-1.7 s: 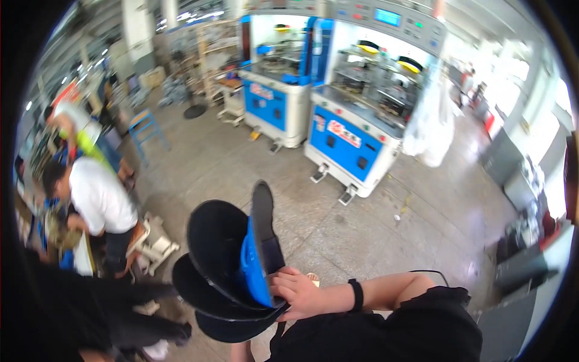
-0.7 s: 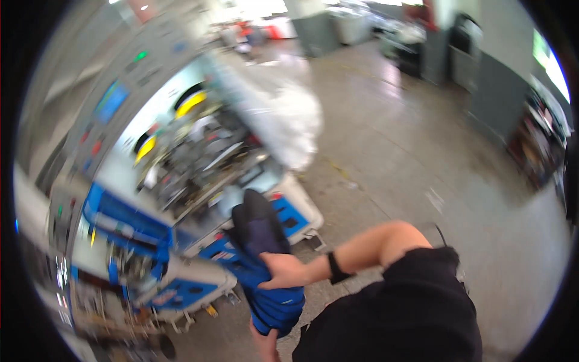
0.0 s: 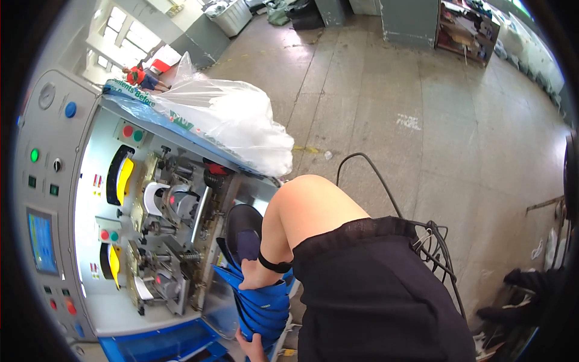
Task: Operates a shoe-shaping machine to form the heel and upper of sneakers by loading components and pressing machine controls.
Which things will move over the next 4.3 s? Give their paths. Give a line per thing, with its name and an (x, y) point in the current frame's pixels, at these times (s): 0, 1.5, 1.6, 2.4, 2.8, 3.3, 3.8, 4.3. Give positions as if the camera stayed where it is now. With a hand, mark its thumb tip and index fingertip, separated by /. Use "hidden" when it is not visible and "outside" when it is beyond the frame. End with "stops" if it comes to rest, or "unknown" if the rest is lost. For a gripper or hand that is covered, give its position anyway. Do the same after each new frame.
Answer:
stack of blue shoe uppers: (256, 285) (179, 309) stops
blue laced shoe upper: hidden (171, 255) (167, 254) (118, 183) stops
blue laced shoe upper: hidden hidden hidden hidden hidden (234, 249) (184, 267) (166, 293)
left hand: (256, 333)/(239, 328) (163, 284)/(163, 269) (167, 283)/(166, 270) (204, 329)/(204, 319) (215, 336)/(215, 328) (213, 320)/(211, 314) (204, 298)/(208, 285) (173, 322)/(169, 311)
right hand: (236, 290)/(249, 268) (186, 261)/(178, 253) (195, 284)/(181, 278) (120, 165)/(115, 155) (149, 148)/(144, 145) (249, 254)/(252, 247) (203, 271)/(197, 275) (191, 309)/(175, 306)

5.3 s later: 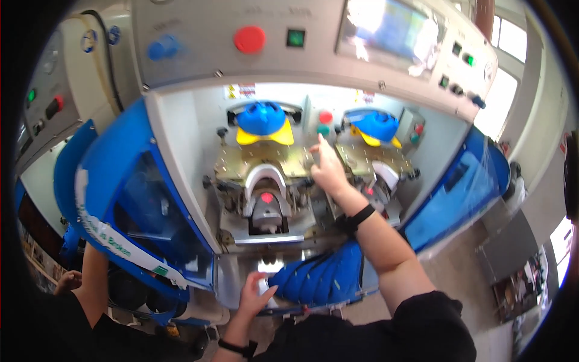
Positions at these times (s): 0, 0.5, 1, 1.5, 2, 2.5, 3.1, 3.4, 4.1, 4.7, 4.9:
stack of blue shoe uppers: (321, 279) (326, 271) (330, 264) (338, 263) (346, 264) (350, 258) (342, 258) (341, 257) (336, 259) stops
left hand: (275, 289)/(263, 272) (307, 304)/(301, 267) (305, 295)/(297, 266) (317, 292)/(311, 268) (316, 276)/(310, 257) (312, 271)/(311, 258) (307, 271)/(302, 258) (309, 271)/(302, 258) (311, 276)/(304, 262) unknown
right hand: (319, 164)/(316, 152) (347, 285)/(352, 277) (337, 272)/(338, 267) (360, 267)/(344, 275) (356, 269)/(353, 272) (349, 274)/(350, 276) (342, 276)/(344, 276) stops

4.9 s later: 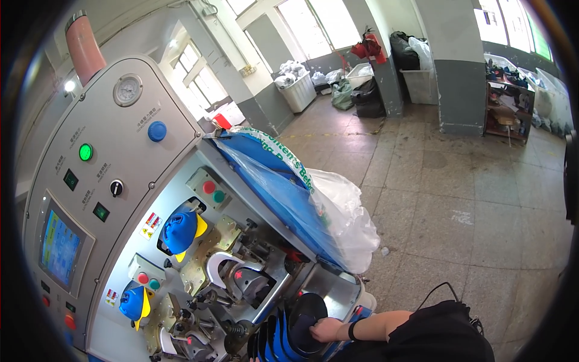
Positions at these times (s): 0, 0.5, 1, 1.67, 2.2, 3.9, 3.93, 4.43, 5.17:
stack of blue shoe uppers: (285, 333) (286, 335) (286, 343) (264, 357) stops
blue laced shoe upper: (179, 232) (179, 232) (179, 232) (179, 232) (179, 232) (246, 297) stops
left hand: outside/(257, 358) outside/(258, 359) outside/(261, 357) outside outside (275, 314)/(281, 310) (273, 313)/(281, 309) (268, 310)/(280, 307) (268, 312)/(281, 311)
right hand: (313, 334)/(318, 331) (313, 335)/(319, 332) (317, 327)/(323, 326) (213, 320)/(217, 323) (220, 206)/(214, 190) (283, 320)/(274, 312) (278, 318)/(268, 309) (261, 310)/(248, 296) (256, 307)/(248, 295)

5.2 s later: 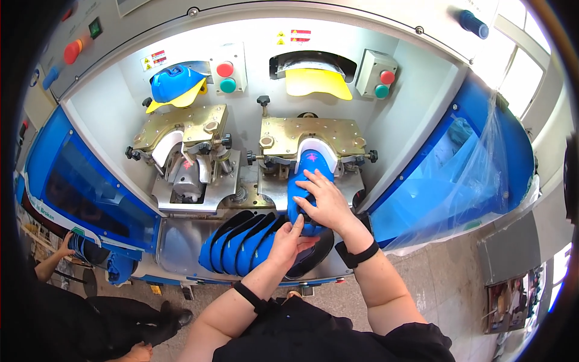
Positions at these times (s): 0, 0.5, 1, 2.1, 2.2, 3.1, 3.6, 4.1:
blue laced shoe upper: (310, 187) (312, 190) (306, 191) (297, 200) stops
blue laced shoe upper: hidden hidden hidden (301, 228) (296, 226) (315, 72) (311, 70) (311, 70)
left hand: (300, 215)/(305, 224) (299, 218)/(308, 227) (281, 247)/(283, 238) (279, 228)/(298, 223) (275, 223)/(295, 219) (187, 238)/(205, 232) (183, 244)/(199, 239) (180, 245)/(196, 242)
right hand: (297, 201)/(300, 184) (300, 202)/(301, 186) (299, 209)/(302, 194) (336, 290)/(349, 272) (321, 297)/(337, 277) (337, 80)/(348, 67) (365, 111)/(364, 102) (177, 92)/(181, 76)

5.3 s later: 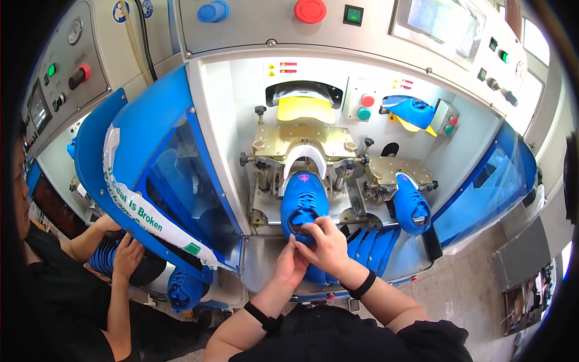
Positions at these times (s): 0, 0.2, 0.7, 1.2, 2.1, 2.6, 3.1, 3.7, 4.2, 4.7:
stack of blue shoe uppers: (364, 253) (364, 253) (364, 253) (364, 253) (364, 253) (364, 253) (364, 253) (364, 253) (364, 253) (349, 253)
blue laced shoe upper: hidden hidden hidden hidden (381, 251) (404, 267) (346, 216) (304, 98) stops
left hand: (289, 238)/(301, 234) (291, 239)/(303, 236) (291, 235)/(302, 232) (290, 234)/(304, 234) (302, 255)/(314, 258) (377, 283)/(379, 288) (327, 232)/(336, 219) (259, 267)/(274, 253) (285, 261)/(297, 252) (322, 275)/(318, 266)
right hand: (299, 243)/(306, 226) (294, 238)/(298, 210) (292, 234)/(295, 208) (292, 217)/(298, 195) (380, 261)/(388, 259) (434, 267)/(426, 268) (376, 272)/(377, 258) (317, 113)/(321, 101) (351, 148)/(349, 140) (378, 243)/(379, 245)

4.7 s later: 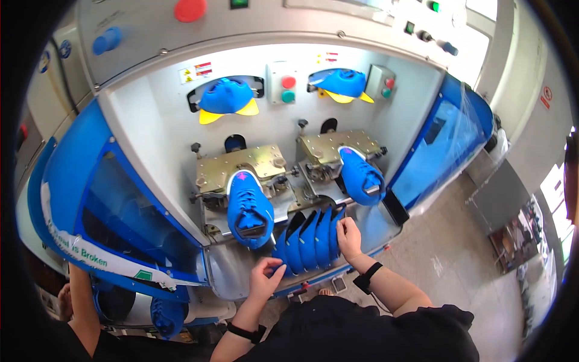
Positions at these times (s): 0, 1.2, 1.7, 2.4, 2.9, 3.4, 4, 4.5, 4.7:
left hand: (287, 269)/(281, 261) (296, 277)/(272, 248) (295, 273)/(274, 246) (351, 251)/(345, 245) (363, 256)/(359, 252) (405, 248)/(402, 246) (458, 304)/(456, 303) (467, 331)/(466, 330) (472, 341)/(470, 340)
right hand: (336, 223)/(338, 225) (336, 241)/(335, 241) (355, 269)/(357, 253) (412, 330)/(409, 330) (404, 340)/(401, 340) (405, 358)/(401, 359) outside outside outside

